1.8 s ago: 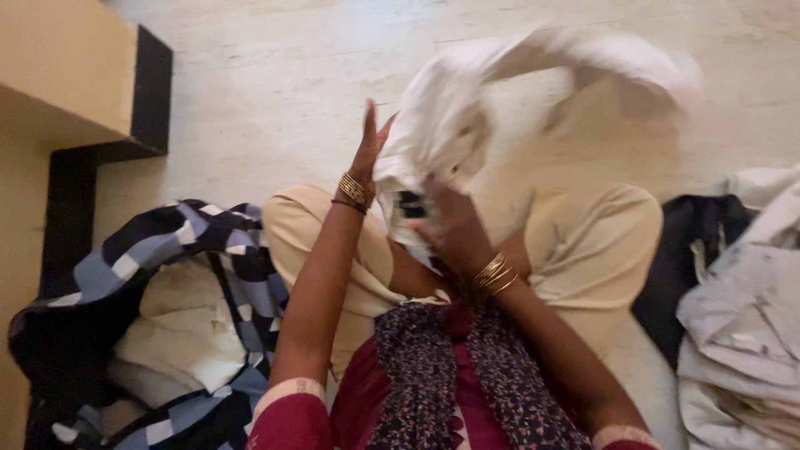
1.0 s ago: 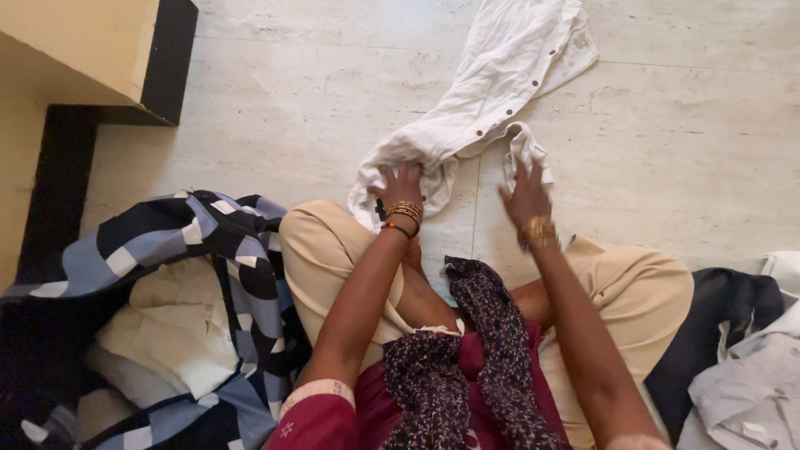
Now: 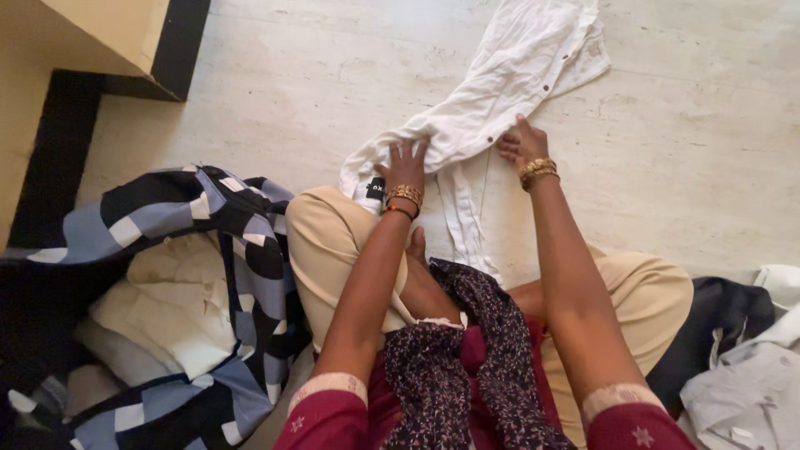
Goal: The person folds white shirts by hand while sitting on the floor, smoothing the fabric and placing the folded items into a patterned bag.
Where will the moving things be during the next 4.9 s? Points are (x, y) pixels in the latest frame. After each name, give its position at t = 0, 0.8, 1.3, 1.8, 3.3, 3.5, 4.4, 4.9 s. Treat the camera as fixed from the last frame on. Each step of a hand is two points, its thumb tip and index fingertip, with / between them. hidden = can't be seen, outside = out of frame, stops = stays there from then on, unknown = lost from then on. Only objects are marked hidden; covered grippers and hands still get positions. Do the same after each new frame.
white button-up shirt: (488, 100) (514, 146) (497, 187) (501, 169) (508, 181) (501, 177) (504, 150) (517, 158)
left hand: (416, 163)/(423, 138) (390, 99)/(379, 83) (442, 208)/(414, 202) (387, 114)/(387, 111) (351, 123)/(350, 125) (344, 136)/(333, 122) (280, 70)/(335, 38) (389, 74)/(417, 64)
right hand: (521, 118)/(518, 125) (632, 119)/(632, 103) (565, 195)/(588, 175) (639, 166)/(637, 163) (681, 190)/(694, 186) (666, 196)/(690, 205) (699, 163)/(769, 128) (660, 181)/(711, 151)

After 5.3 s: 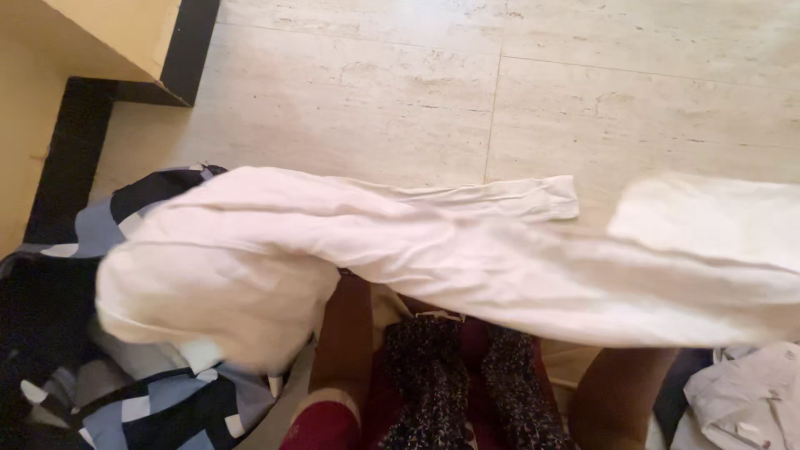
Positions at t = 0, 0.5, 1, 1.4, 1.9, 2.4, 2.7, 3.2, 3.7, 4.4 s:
white button-up shirt: (456, 256) (522, 123) (507, 111) (516, 142) stops
left hand: (399, 88)/(405, 77) (418, 90)/(401, 69) (419, 186)/(417, 159) (441, 222)/(423, 222) (462, 170)/(448, 135) (469, 164)/(450, 128) (498, 219)/(499, 187) (453, 149)/(442, 119) (425, 149)/(405, 118) (424, 146)/(405, 110)
right hand: (674, 161)/(736, 132) (656, 132)/(717, 94) (572, 210)/(587, 178) (645, 210)/(654, 211) (463, 169)/(471, 142) (608, 153)/(645, 142) (491, 169)/(490, 145) (512, 156)/(528, 129) (477, 154)/(481, 127) (424, 155)/(421, 129)

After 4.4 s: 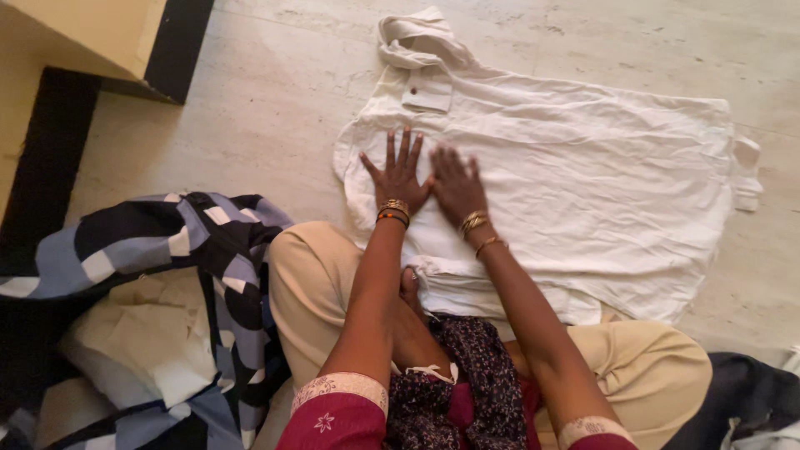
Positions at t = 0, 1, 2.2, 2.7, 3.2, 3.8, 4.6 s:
white button-up shirt: (538, 185) (538, 185) (538, 185) (538, 185) (538, 185) (538, 185) (532, 148)
left hand: (436, 173)/(419, 132) (442, 161)/(440, 127) (443, 161)/(442, 123) (443, 159)/(443, 121) (452, 159)/(446, 115) (451, 157)/(448, 114) (481, 173)/(480, 129)
right hand: (436, 181)/(436, 152) (607, 155)/(636, 141) (633, 120)/(658, 104) (482, 175)/(496, 143) (606, 165)/(633, 146) (555, 208)/(586, 185) (534, 172)/(548, 142)

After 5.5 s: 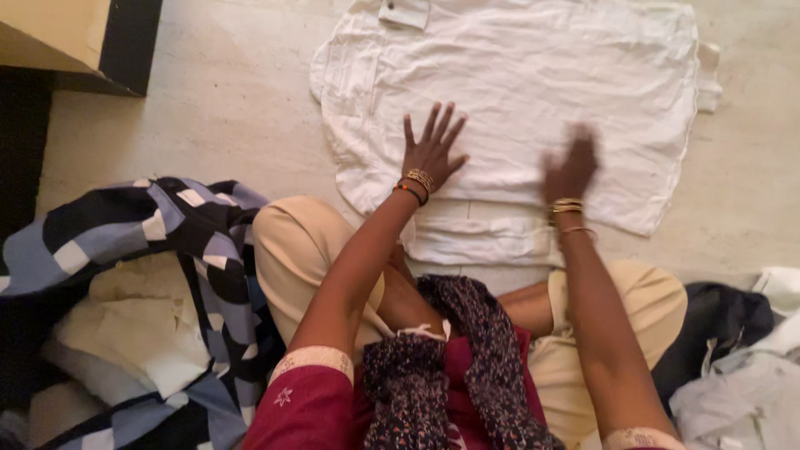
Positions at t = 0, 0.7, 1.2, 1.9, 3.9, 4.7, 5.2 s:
white button-up shirt: (512, 100) (512, 100) (512, 112) (509, 116) (511, 126) (503, 128) (513, 124)
left hand: (467, 154)/(459, 112) (403, 185)/(393, 171) (407, 208)/(420, 202) (452, 204)/(461, 155) unknown
right hand: (547, 154)/(578, 124) (485, 211)/(500, 203) (488, 242)/(486, 230) (532, 189)/(509, 172) (647, 245)/(638, 242) (505, 215)/(507, 193) (528, 187)/(525, 166)

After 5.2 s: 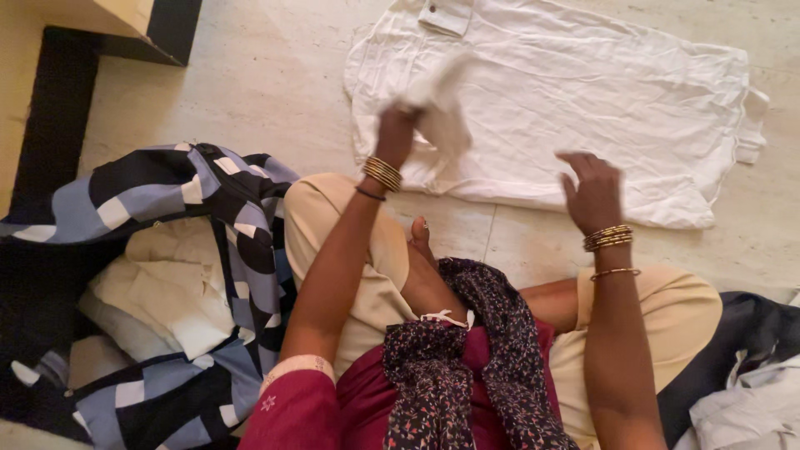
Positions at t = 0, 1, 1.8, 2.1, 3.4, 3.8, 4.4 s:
white button-up shirt: (550, 112) (552, 106) (562, 86) (552, 96) (516, 88) (518, 87) (529, 85)
left hand: (418, 110)/(421, 111) (393, 103)/(379, 107) outside (511, 127)/(522, 104) (385, 72)/(413, 71) (444, 95)/(450, 86) (387, 70)/(440, 69)
right hand: (563, 175)/(562, 154) (674, 189)/(685, 180) (654, 146)/(664, 135) (619, 145)/(582, 127) outside unknown

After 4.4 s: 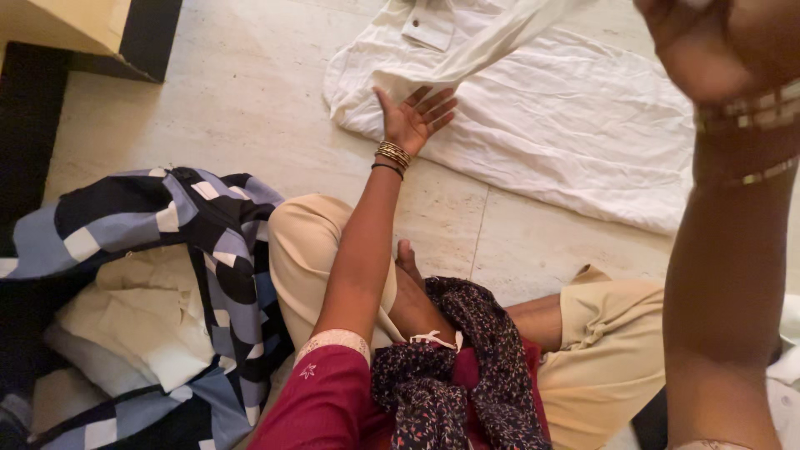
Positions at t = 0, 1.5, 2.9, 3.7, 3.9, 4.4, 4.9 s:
white button-up shirt: (525, 112) (539, 120) (526, 172) stops
left hand: (378, 88)/(432, 87) (344, 113)/(340, 114) (466, 193)/(459, 140) (486, 177)/(490, 142) (481, 178)/(484, 145) (482, 181)/(477, 143) (463, 185)/(440, 139)

